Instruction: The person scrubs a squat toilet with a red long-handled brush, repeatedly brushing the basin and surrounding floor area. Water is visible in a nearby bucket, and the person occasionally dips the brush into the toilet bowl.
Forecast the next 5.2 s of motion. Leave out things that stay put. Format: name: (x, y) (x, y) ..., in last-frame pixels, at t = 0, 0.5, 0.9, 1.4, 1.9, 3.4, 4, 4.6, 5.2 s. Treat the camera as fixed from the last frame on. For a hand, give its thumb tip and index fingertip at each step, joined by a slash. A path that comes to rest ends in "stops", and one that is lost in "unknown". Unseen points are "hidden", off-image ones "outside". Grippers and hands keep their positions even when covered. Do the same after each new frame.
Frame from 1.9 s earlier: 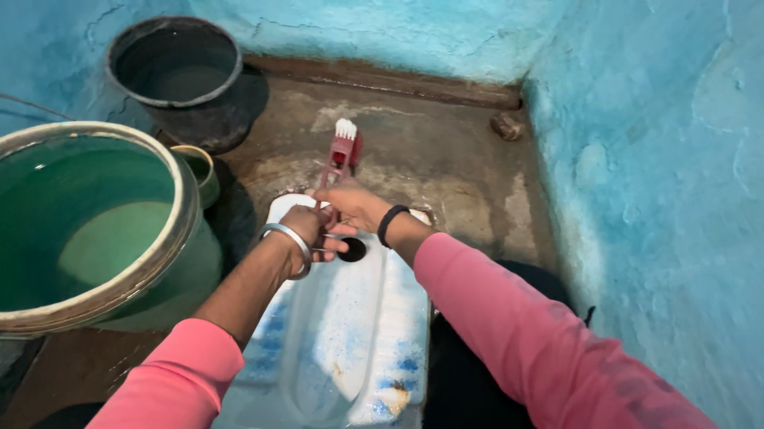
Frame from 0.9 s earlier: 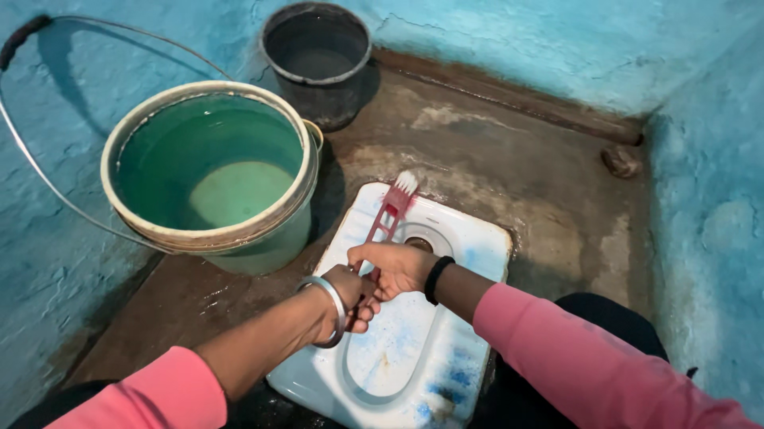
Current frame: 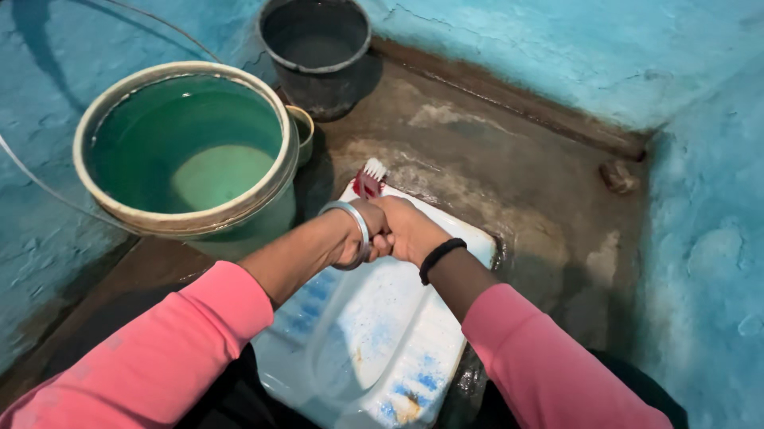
red long-handled toilet brush: (368, 191) (368, 174) (362, 160) (349, 180) (349, 179) (389, 166) (380, 187) (348, 228) (340, 226)
left hand: (388, 232)/(393, 230) (380, 207)/(382, 202) (378, 202)/(379, 198) (369, 224)/(371, 222) (354, 219)/(356, 214) (382, 189)/(382, 187) (387, 221)/(387, 229) (345, 284)/(344, 294) (344, 285)/(342, 296)
right hand: (369, 200)/(370, 218) (352, 182)/(351, 191) (354, 177)/(348, 187) (350, 228)/(340, 219) (334, 219)/(332, 217) (355, 175)/(356, 183) (358, 199)/(355, 213) (323, 253)/(320, 266) (313, 252)/(312, 274)

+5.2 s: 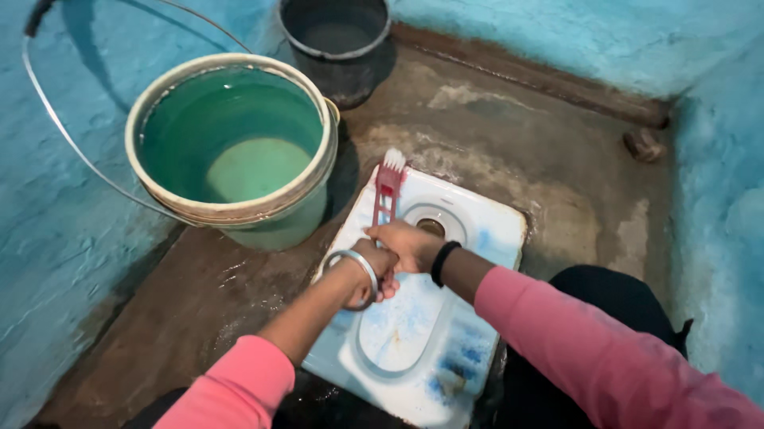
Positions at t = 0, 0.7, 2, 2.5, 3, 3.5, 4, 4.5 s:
left hand: (396, 259)/(395, 269) (388, 282)/(380, 291) (380, 255)/(378, 271) (372, 267)/(370, 276) (378, 266)/(374, 281) (390, 274)/(381, 293) (390, 267)/(385, 285) (390, 267)/(385, 280)
right hand: (360, 230)/(360, 251) (359, 242)/(350, 264) (356, 220)/(347, 237) (351, 226)/(345, 240) (352, 228)/(343, 244) (362, 237)/(360, 248) stops

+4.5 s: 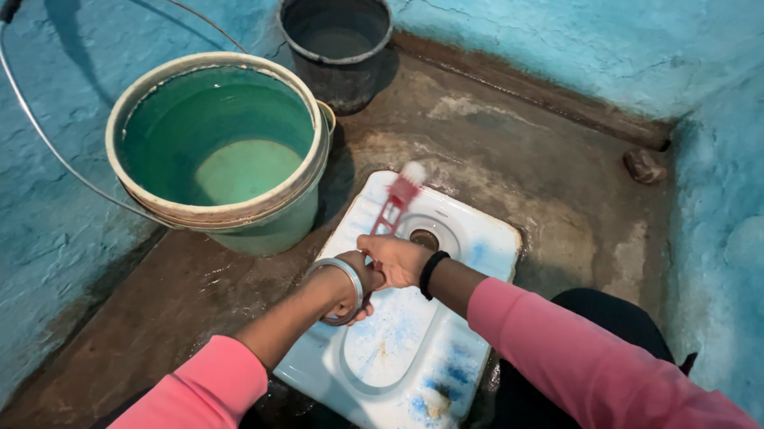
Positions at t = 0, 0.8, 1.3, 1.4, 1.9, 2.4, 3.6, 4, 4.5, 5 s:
red long-handled toilet brush: (390, 214) (392, 218) (388, 216) (393, 217) (398, 221) (399, 217) (390, 214) (386, 215) (386, 198) (381, 192)
left hand: (385, 276)/(380, 290) (378, 282)/(365, 298) (378, 284)/(369, 303) (377, 284)/(361, 304) (378, 288)/(360, 304) (375, 283)/(361, 295) (376, 282)/(360, 298) (380, 283)/(368, 301) (379, 251)/(364, 215) (368, 239)/(366, 236)
right hand: (359, 247)/(356, 260) (361, 246)/(353, 259) (358, 240)/(353, 254) (359, 245)/(351, 259) (361, 243)/(353, 258) (362, 240)/(355, 255) (356, 240)/(353, 255) (359, 239)/(357, 255) (373, 215)/(366, 207) (356, 231)/(351, 215)

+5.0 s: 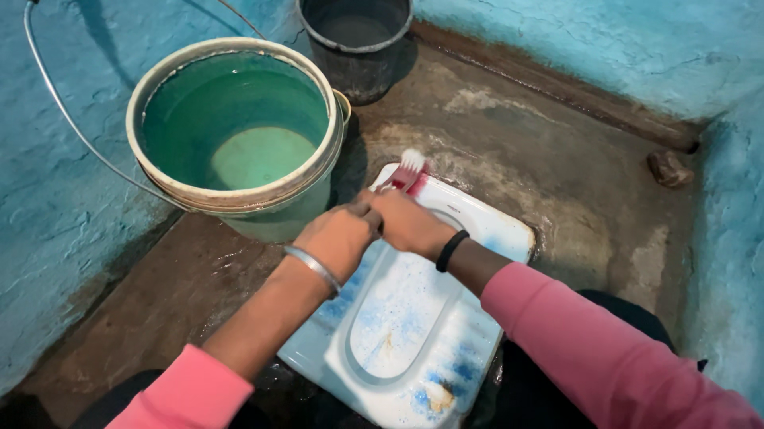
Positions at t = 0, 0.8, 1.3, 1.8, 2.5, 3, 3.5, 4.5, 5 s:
red long-handled toilet brush: (392, 187) (384, 196) (381, 188) (394, 197) (411, 205) (398, 199) (402, 205) (394, 204) (386, 202)
left hand: (376, 234)/(374, 231) (367, 260)/(352, 246) (379, 247)/(368, 238) (341, 248)/(347, 242) (351, 241)/(351, 229) (333, 243)/(334, 238) (345, 251)/(339, 237) (341, 249)/(344, 243) (346, 256)/(349, 248)
right hand: (365, 226)/(360, 209) (367, 229)/(359, 217) (360, 236)/(356, 208) (349, 231)/(349, 204) (356, 238)/(358, 208) (361, 235)/(349, 207) (353, 242)/(352, 211) (350, 233)/(350, 213) (348, 228)/(348, 212)

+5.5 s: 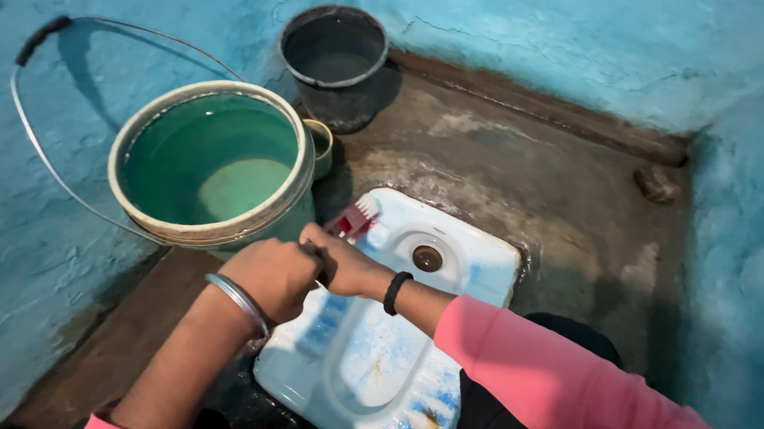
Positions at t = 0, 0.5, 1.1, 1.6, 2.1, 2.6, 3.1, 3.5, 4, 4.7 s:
red long-handled toilet brush: (341, 230) (344, 224) (356, 213) (355, 217) (353, 217) (373, 234) (369, 227) (358, 230) (345, 227) (370, 218)
left hand: (298, 285)/(301, 284) (300, 278)/(314, 277) (322, 266)/(335, 260) (318, 270)/(332, 262) (315, 269)/(330, 259) (318, 275)/(332, 267) (313, 264)/(329, 257) (298, 277)/(310, 270) (292, 276)/(307, 268) (324, 259)/(332, 250)
right hand: (310, 259)/(311, 249) (321, 261)/(315, 246) (323, 252)/(323, 237) (328, 261)/(320, 241) (328, 257)/(320, 239) (334, 262)/(326, 246) (330, 251)/(324, 240) (325, 261)/(313, 247) (315, 259)/(304, 250) (337, 245)/(332, 230)

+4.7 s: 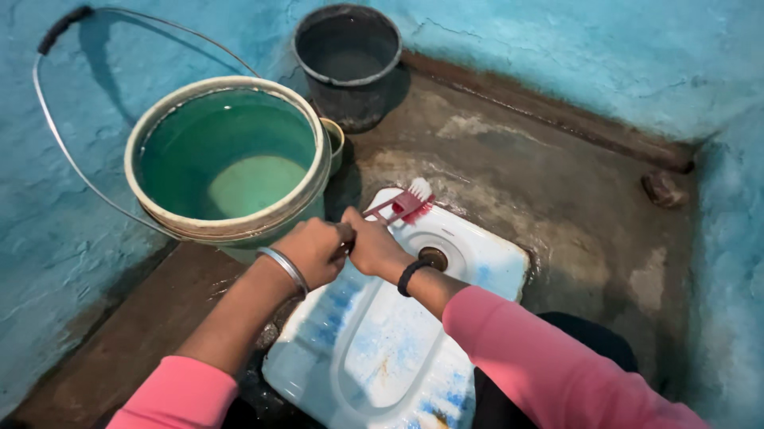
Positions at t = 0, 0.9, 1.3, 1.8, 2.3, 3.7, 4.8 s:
red long-handled toilet brush: (384, 213) (358, 221) (356, 227) (368, 235) (366, 226) (360, 217) (376, 214)
left hand: (340, 253)/(347, 244) (316, 265)/(324, 256) (306, 274)/(320, 262) (305, 283)/(311, 270) (316, 281)/(330, 267) (324, 285)/(329, 271) (339, 287)/(342, 277)
right hand: (348, 240)/(344, 225) (329, 254)/(321, 238) (330, 260)/(315, 247) (334, 267)/(323, 258) (334, 264)/(322, 259) (331, 260)/(322, 248) (355, 263)/(338, 250)

